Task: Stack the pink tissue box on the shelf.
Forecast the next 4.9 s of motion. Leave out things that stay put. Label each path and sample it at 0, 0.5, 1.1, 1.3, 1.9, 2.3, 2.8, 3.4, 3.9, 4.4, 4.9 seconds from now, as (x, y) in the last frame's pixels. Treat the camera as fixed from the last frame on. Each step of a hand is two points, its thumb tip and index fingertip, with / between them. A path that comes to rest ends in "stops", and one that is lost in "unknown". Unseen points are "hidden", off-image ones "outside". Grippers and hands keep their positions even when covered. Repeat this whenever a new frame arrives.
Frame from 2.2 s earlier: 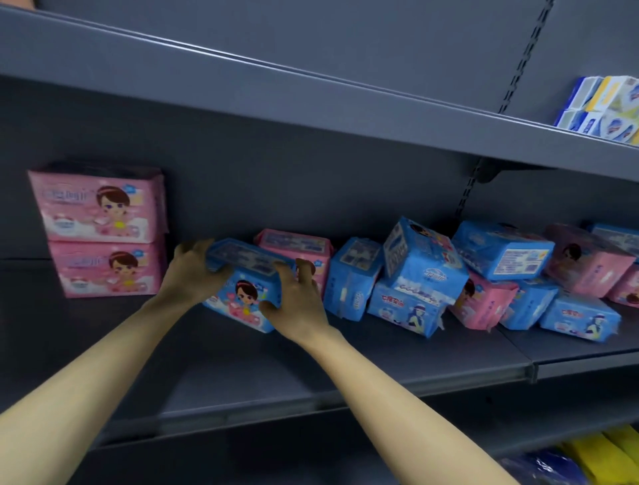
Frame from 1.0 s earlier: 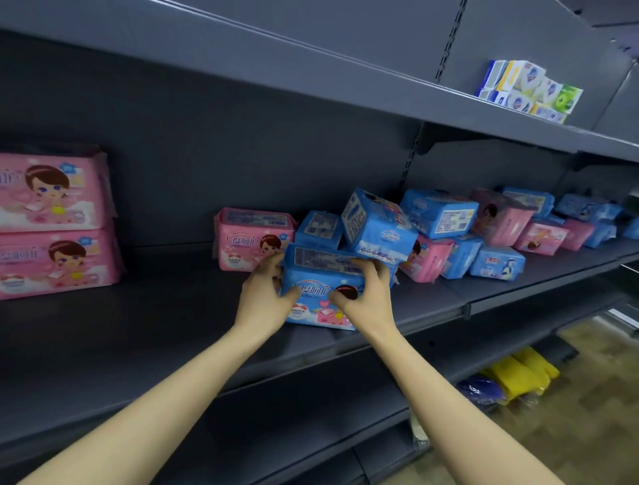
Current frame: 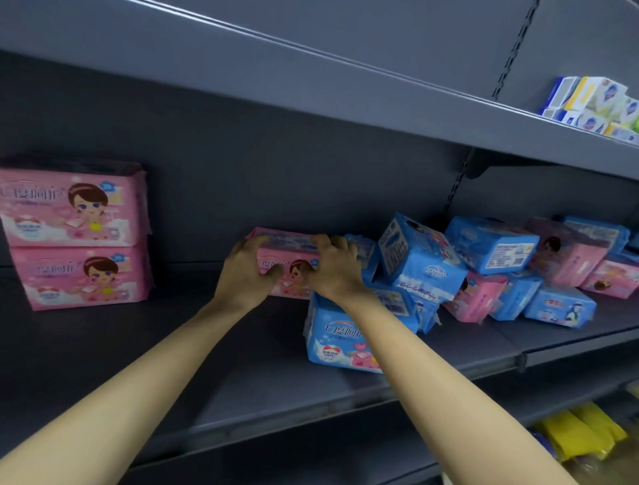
pink tissue pack: (287, 263) (283, 264) (281, 264) (270, 266) (231, 273) (232, 273) (207, 280) (96, 312) (90, 306) (175, 287) (192, 274)
left hand: (280, 263)/(267, 234) (268, 261)/(253, 222) (264, 272)/(262, 243) (253, 276)/(252, 244) (205, 288)/(192, 241) (210, 281)/(191, 239) (179, 296)/(156, 247) (49, 333)/(19, 270) (32, 325)/(19, 270) (134, 289)/(133, 252) (156, 276)/(151, 243)
right hand: (300, 262)/(314, 236) (295, 266)/(303, 231) (287, 270)/(292, 217) (275, 269)/(282, 217) (242, 276)/(257, 234) (235, 279)/(251, 244) (215, 299)/(236, 257) (115, 331)/(129, 281) (128, 327)/(127, 275) (203, 299)/(207, 260) (214, 280)/(220, 248)

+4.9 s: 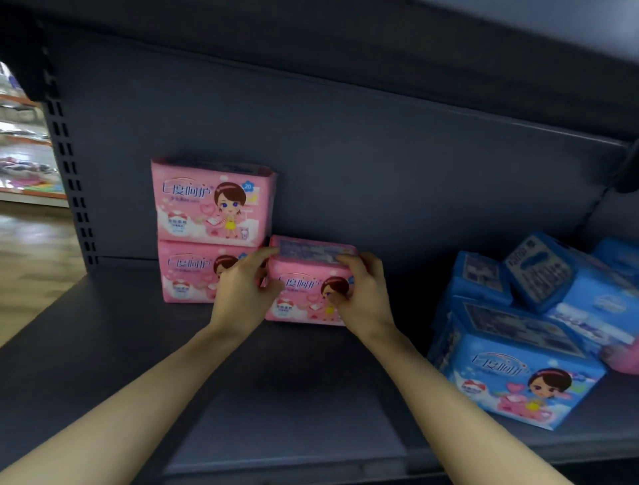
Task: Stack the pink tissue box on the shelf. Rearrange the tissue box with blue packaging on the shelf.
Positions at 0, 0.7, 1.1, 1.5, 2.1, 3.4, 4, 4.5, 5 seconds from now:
pink tissue pack: (310, 281) (304, 277) (301, 274) (301, 271) (299, 270) (295, 263) stops
left hand: (277, 280)/(274, 245) (275, 275)/(268, 245) (275, 270)/(262, 258) (279, 268)/(263, 254) (273, 266)/(261, 260) outside outside outside outside
right hand: (330, 289)/(336, 256) (322, 283)/(329, 251) (323, 282)/(328, 247) (326, 275)/(327, 241) (324, 274)/(325, 239) outside outside outside outside

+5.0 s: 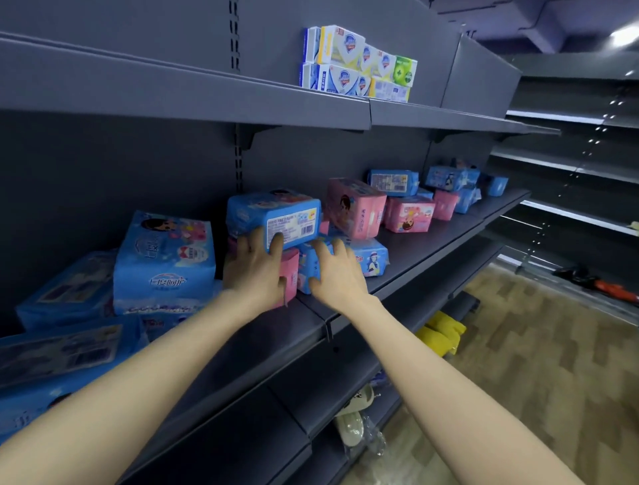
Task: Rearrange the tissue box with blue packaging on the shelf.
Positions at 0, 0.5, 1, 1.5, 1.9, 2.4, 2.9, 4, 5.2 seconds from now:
pink tissue pack: (280, 275) (275, 280) (265, 282) (265, 270) (267, 267) (265, 266) (265, 268) (278, 296) outside
blue tissue pack with white label: (274, 218) (277, 219) (224, 238) stops
left hand: (285, 273)/(277, 227) (272, 249)/(228, 207) (267, 251)/(251, 255) (242, 257)/(224, 266) (248, 264)/(244, 270) (270, 280)/(252, 263) (271, 291)/(233, 250) (288, 313)/(251, 272) outside
right hand: (314, 273)/(314, 239) (312, 245)/(306, 226) (284, 278)/(288, 268) (292, 242)/(289, 243) (300, 231)/(298, 228) (296, 228)/(298, 225) (311, 232)/(298, 225) (308, 291)/(289, 258) outside

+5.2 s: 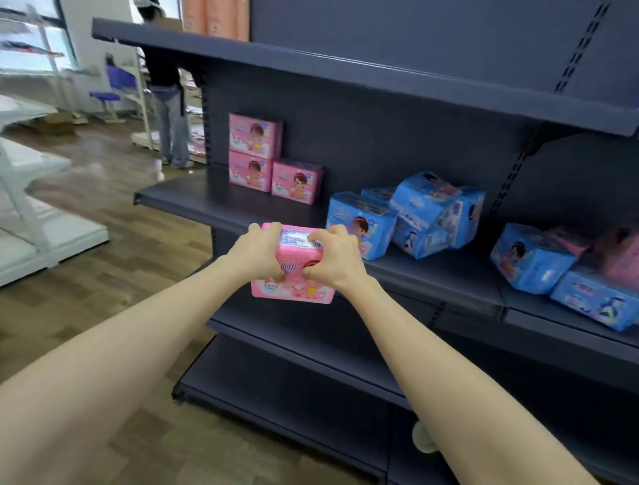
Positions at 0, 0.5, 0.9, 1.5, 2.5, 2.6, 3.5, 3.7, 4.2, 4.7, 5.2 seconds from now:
pink tissue pack: (294, 264) (237, 248) (243, 210) (283, 198) (308, 163) (309, 162) (318, 164) stops
left hand: (283, 276)/(280, 232) (223, 257)/(214, 213) (230, 205)/(224, 164) (273, 185)/(268, 156) (282, 144)/(283, 117) (282, 143)/(284, 115) (285, 144)/(292, 124) (284, 145)/(292, 128) (285, 144)/(295, 126) (297, 156)/(309, 135) (325, 191)/(339, 173)
right hand: (307, 267)/(309, 240) (244, 243)/(245, 219) (246, 202)/(251, 176) (272, 181)/(281, 161) (291, 145)/(297, 126) (293, 143)/(299, 124) (306, 144)/(308, 129) (306, 148)/(310, 130) (307, 146)/(311, 129) (309, 154)/(320, 138) (341, 192)/(362, 180)

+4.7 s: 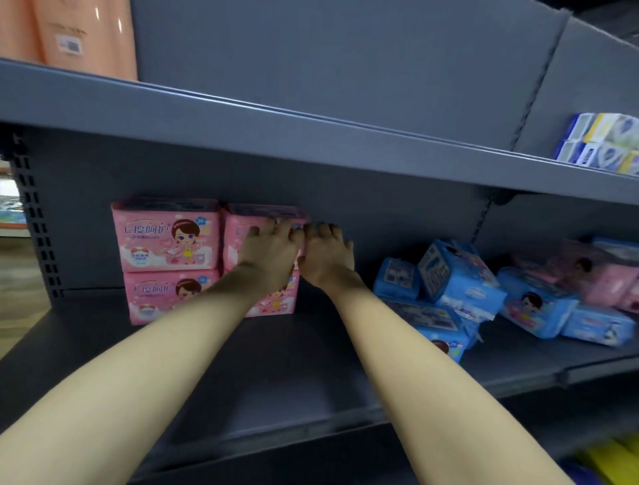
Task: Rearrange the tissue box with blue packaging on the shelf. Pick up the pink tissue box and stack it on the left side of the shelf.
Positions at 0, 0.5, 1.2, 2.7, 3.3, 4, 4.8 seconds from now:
left hand: (287, 262)/(295, 225) (379, 320)/(380, 282) (486, 362)/(480, 335) outside/(636, 344) (624, 303)/(615, 284) (580, 284)/(564, 268) (572, 271)/(553, 247)
right hand: (304, 254)/(307, 225) (414, 318)/(424, 289) (545, 383)/(552, 355) outside outside (617, 290)/(637, 270) (607, 268)/(632, 264)

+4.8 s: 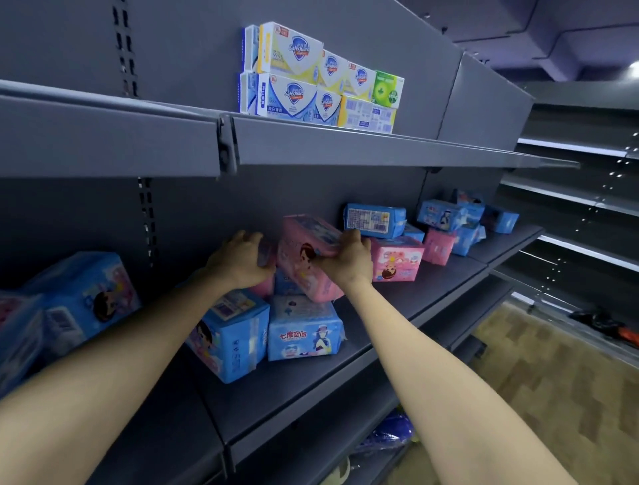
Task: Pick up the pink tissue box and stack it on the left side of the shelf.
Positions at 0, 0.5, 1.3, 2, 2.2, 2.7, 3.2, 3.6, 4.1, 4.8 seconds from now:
pink tissue pack: (312, 257) (307, 261) (302, 258) (274, 276) (239, 286) outside hidden hidden hidden hidden
left hand: (274, 265)/(260, 232) (283, 266)/(273, 225) (289, 273)/(266, 224) (269, 296)/(250, 231) (228, 321)/(207, 247) outside unknown
right hand: (307, 253)/(340, 240) (344, 270)/(338, 245) (322, 261)/(331, 229) (297, 285)/(302, 246) (267, 299)/(271, 251) outside unknown

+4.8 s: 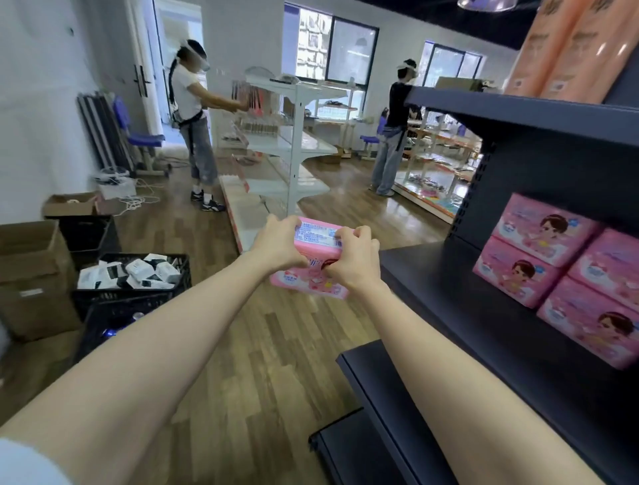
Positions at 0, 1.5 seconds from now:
pink tissue pack: (313, 257) (452, 244)
left hand: (309, 264)/(301, 221) (443, 241)/(452, 217)
right hand: (329, 263)/(339, 236) (466, 251)/(482, 231)

